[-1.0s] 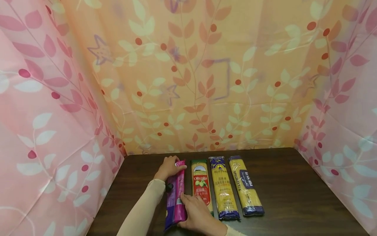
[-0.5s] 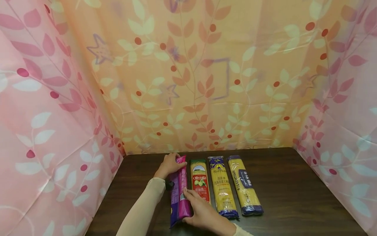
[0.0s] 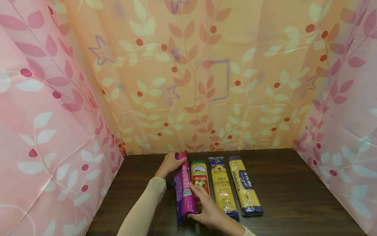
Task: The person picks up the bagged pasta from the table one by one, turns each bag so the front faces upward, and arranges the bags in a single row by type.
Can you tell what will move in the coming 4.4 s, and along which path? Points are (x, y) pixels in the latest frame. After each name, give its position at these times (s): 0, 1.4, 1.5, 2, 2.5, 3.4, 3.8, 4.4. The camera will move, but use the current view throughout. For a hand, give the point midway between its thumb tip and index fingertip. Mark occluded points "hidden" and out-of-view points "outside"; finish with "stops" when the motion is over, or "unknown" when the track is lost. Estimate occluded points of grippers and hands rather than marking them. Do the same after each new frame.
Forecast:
magenta and purple pasta bag: (184, 187) (190, 179) (191, 177) (192, 176) (193, 176) (193, 180) (192, 182) (187, 186)
left hand: (183, 158) (181, 151) (181, 149) (181, 148) (182, 150) (181, 150) (180, 151) (176, 155)
right hand: (187, 200) (194, 196) (195, 193) (198, 195) (199, 196) (198, 197) (195, 199) (190, 203)

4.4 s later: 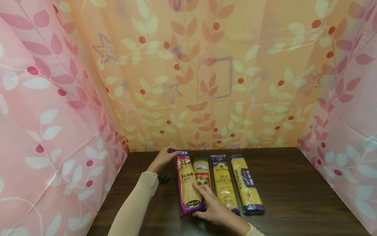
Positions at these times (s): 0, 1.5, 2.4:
magenta and purple pasta bag: (188, 184) (177, 188) (176, 188)
left hand: (178, 152) (176, 159) (177, 160)
right hand: (191, 200) (175, 203) (175, 203)

